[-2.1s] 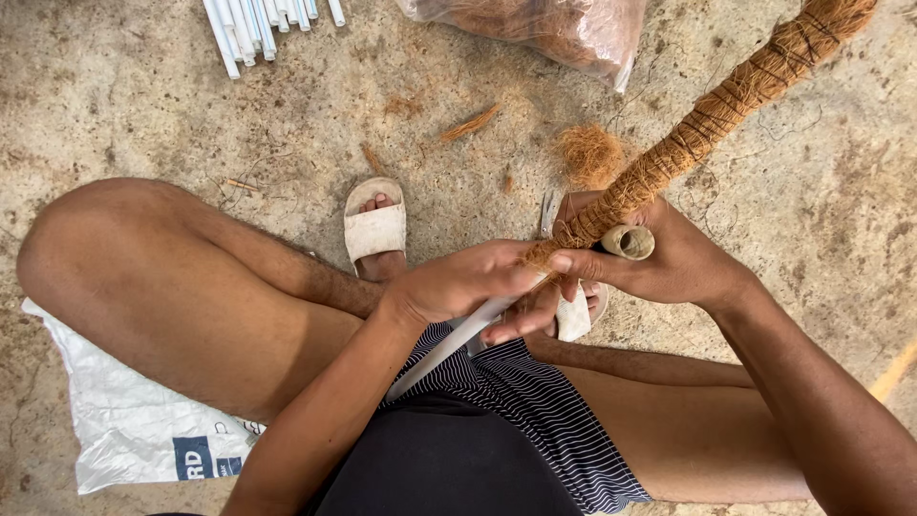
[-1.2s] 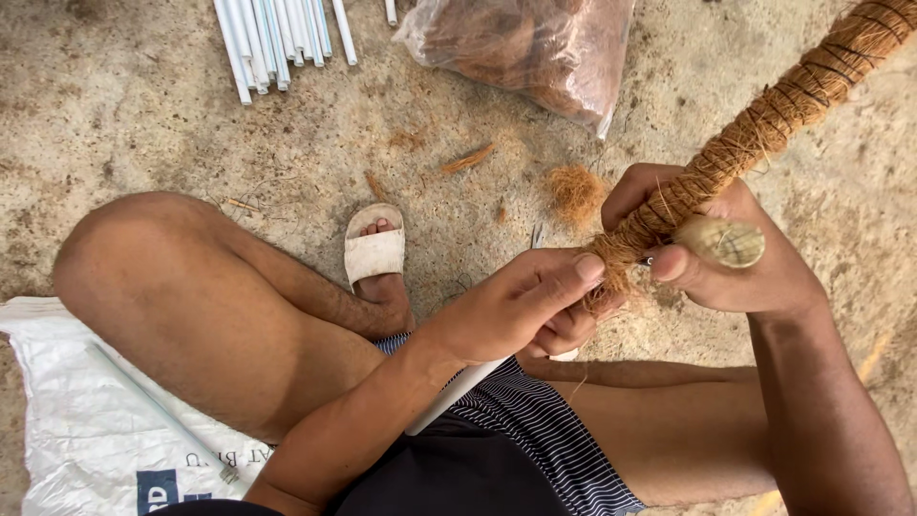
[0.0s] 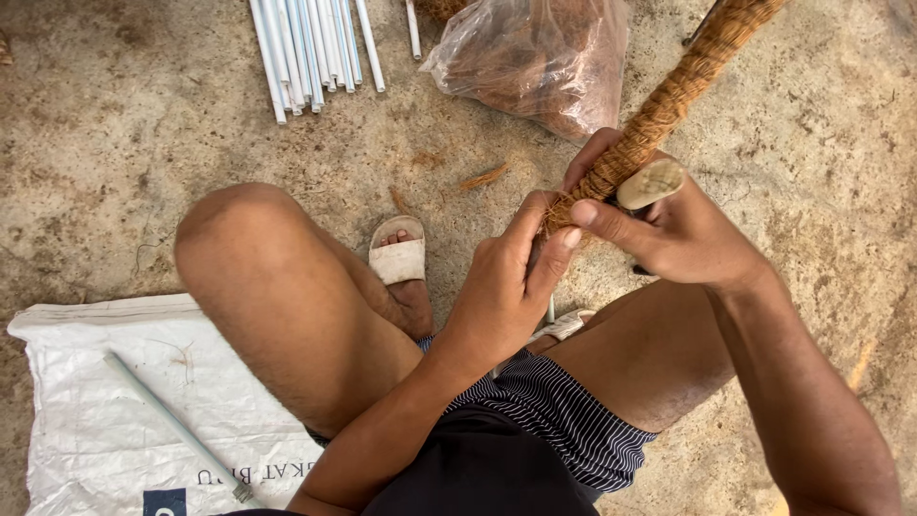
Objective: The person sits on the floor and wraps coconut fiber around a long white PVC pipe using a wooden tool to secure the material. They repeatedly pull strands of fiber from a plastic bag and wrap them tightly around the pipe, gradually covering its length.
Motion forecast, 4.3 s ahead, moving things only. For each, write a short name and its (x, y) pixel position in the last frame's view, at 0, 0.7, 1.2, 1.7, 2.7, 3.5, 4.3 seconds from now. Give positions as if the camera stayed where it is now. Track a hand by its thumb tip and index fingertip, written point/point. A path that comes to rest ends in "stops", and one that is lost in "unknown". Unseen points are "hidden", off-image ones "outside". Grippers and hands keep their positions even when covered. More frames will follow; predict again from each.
white PVC pipe wrapped in coconut fiber: (616, 165) (577, 154) (611, 95) (522, 17) (659, 6) (664, 30) (717, 99)
wooden tube spool with black thread: (648, 186) (652, 140) (688, 75) outside (709, 8) (736, 18) (788, 82)
strip of coconut fiber: (484, 176) (484, 176) (484, 176) (484, 176) (484, 176) hidden (527, 116)
left hand: (571, 235)/(561, 205) (518, 202)/(576, 206) (566, 123)/(588, 186) (488, 35)/(515, 93) (605, 54)/(622, 52) (612, 43)/(621, 16) (519, 139)/(513, 138)
right hand: (579, 217)/(578, 206) (559, 198)/(550, 169) (600, 130)/(588, 104) (519, 40)/(527, 28) (631, 62)/(650, 59) (661, 68)/(673, 37) (703, 126)/(703, 92)

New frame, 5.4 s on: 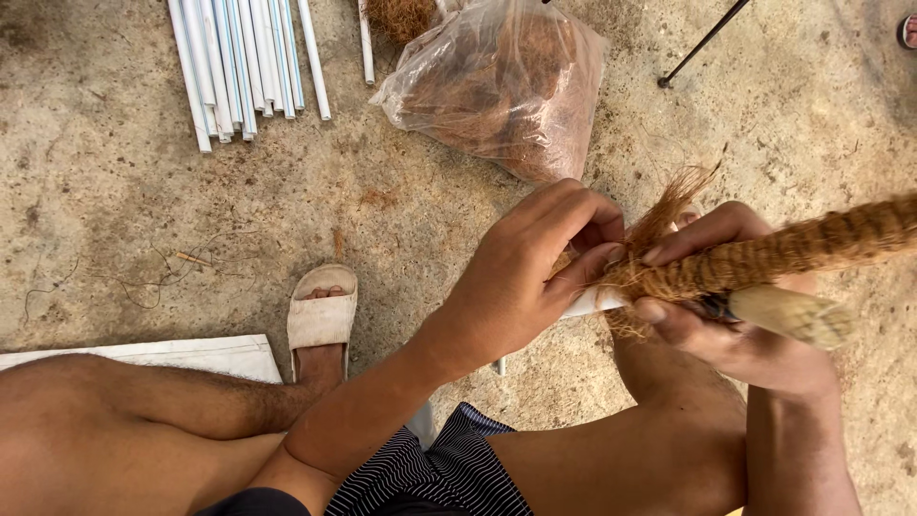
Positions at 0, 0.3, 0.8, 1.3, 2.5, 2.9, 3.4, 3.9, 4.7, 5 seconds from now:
white PVC pipe wrapped in coconut fiber: (695, 272) (695, 269) (687, 252) (676, 219) (685, 189) (690, 185) (690, 181) (671, 174) (660, 182) (667, 184)
wooden tube spool with black thread: (774, 311) (782, 308) (753, 284) (734, 245) (723, 214) (740, 211) (772, 189) (727, 189) (728, 193) (711, 200)
strip of coconut fiber: (659, 218) (651, 205) (617, 195) (559, 164) (623, 210) (618, 219) (650, 206) (616, 211) (559, 177) (589, 199)
left hand: (622, 259)/(616, 233) (614, 261)/(613, 239) (590, 212)/(605, 177) (569, 197)/(572, 177) (601, 222)/(594, 202) (580, 196)/(573, 176) (443, 148)/(440, 151) (510, 139)/(530, 129) (520, 166)/(521, 146) (552, 188)/(556, 175)
right hand: (654, 313)/(679, 262) (649, 306)/(678, 250) (645, 293)/(663, 270) (625, 255)/(643, 220) (613, 232)/(627, 224) (630, 220)/(651, 196) (658, 200)/(676, 187) (618, 215)/(638, 200) (627, 209)/(638, 180) (611, 217)/(627, 187)

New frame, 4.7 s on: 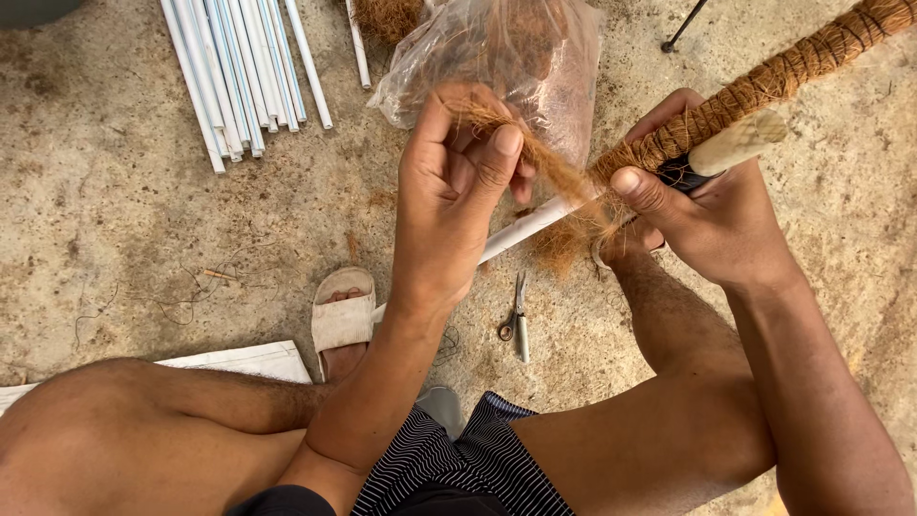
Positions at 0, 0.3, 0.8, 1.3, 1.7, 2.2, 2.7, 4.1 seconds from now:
white PVC pipe wrapped in coconut fiber: (652, 148) (657, 149) (641, 142) (638, 139) (638, 136) (658, 196) (729, 242) (686, 192)
wooden tube spool with black thread: (724, 151) (704, 161) (690, 150) (693, 142) (702, 136) (742, 178) hidden (785, 197)
strip of coconut fiber: (542, 155) (573, 172) (583, 188) (582, 190) (587, 190) (477, 135) hidden hidden
left hand: (501, 148)/(500, 128) (534, 166)/(538, 153) (593, 188)/(579, 163) (586, 177)/(565, 152) (572, 167)/(560, 152) (480, 119)/(473, 95) (464, 222)/(454, 205) (575, 193)/(593, 166)
right hand: (620, 179)/(631, 149) (603, 190)/(618, 157) (591, 179)/(603, 168) (638, 154)/(644, 178) (624, 149)/(634, 156) (673, 209)/(688, 229) (734, 188)/(731, 182) (690, 215)/(697, 237)

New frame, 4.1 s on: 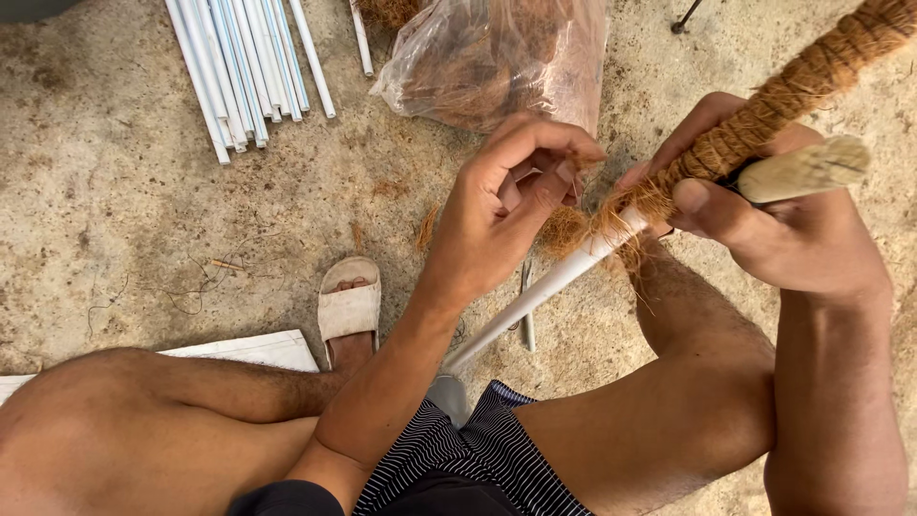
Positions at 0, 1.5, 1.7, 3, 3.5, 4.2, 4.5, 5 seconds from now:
white PVC pipe wrapped in coconut fiber: (688, 172) (623, 135) (621, 131) (598, 141) (593, 139) (593, 130) (591, 123) (593, 117)
wooden tube spool with black thread: (788, 173) (689, 124) (689, 125) (647, 160) (634, 162) (628, 156) (623, 149) (618, 146)
left hand: (575, 174)/(592, 147) (596, 166)/(576, 157) (587, 164)/(577, 158) (576, 198)/(567, 175) (569, 205)/(560, 180) (565, 196)/(555, 188) (556, 161)/(558, 167) (559, 173)/(569, 178)
right hand: (691, 195)/(699, 217) (608, 169)/(612, 165) (609, 165)/(616, 175) (587, 178)/(605, 172) (577, 172)/(598, 164) (579, 158)/(594, 150) (585, 148)/(604, 148) (589, 134)/(605, 135)

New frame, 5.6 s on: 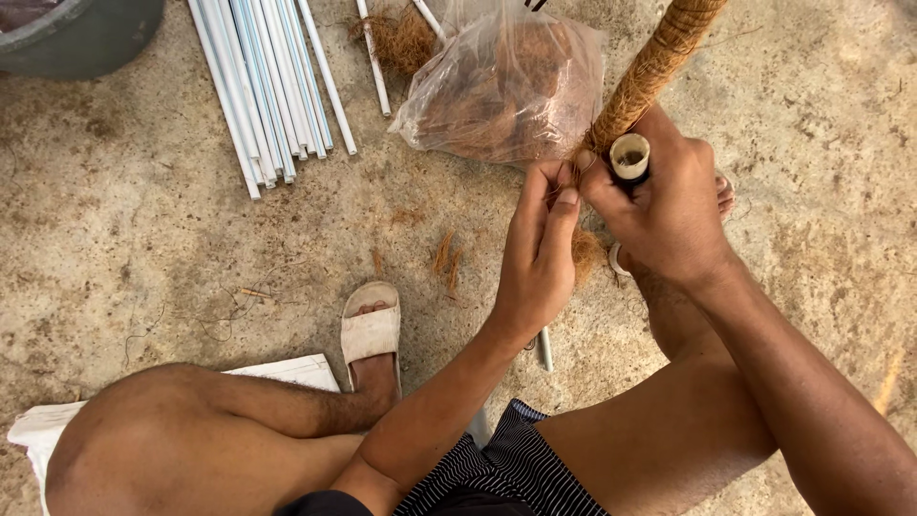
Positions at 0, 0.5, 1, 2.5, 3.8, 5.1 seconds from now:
wooden tube spool with black thread: (630, 158) (647, 146) (623, 157) (670, 131) stops
left hand: (569, 195)/(582, 190) (572, 187)/(580, 167) (549, 196)/(571, 189) (578, 162)/(572, 165) (589, 171)/(575, 157) (554, 160)/(535, 144)
right hand: (594, 152)/(606, 146) (603, 142)/(618, 142) (586, 144)/(604, 144) (617, 124)/(622, 132) (607, 130)/(628, 149) (604, 128)/(616, 122)

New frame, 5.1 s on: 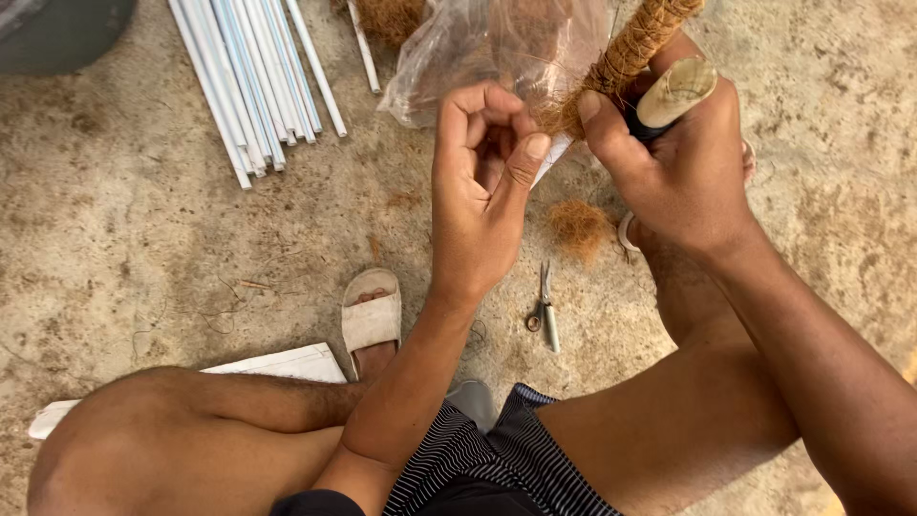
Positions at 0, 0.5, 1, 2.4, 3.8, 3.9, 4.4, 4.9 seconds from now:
white PVC pipe wrapped in coconut fiber: (587, 97) (576, 94) (561, 107) (598, 88) (620, 279) (630, 305) (631, 186) (591, 128)
wooden tube spool with black thread: (669, 100) (654, 88) (648, 86) (680, 60) (691, 251) (696, 261) (702, 124) (684, 225)
left hand: (536, 137)/(516, 119) (574, 155)/(564, 154) (567, 131)/(528, 84) (588, 140)/(585, 72) (607, 301)/(624, 261) (604, 318)/(640, 283) (610, 217)/(615, 162) (603, 151)/(581, 124)
right hand: (593, 97)/(606, 90) (571, 102)/(578, 128) (565, 101)/(566, 117) (580, 93)/(585, 106) (699, 282)/(647, 255) (689, 299)/(642, 279) (623, 182)/(623, 163) (606, 220)/(594, 242)

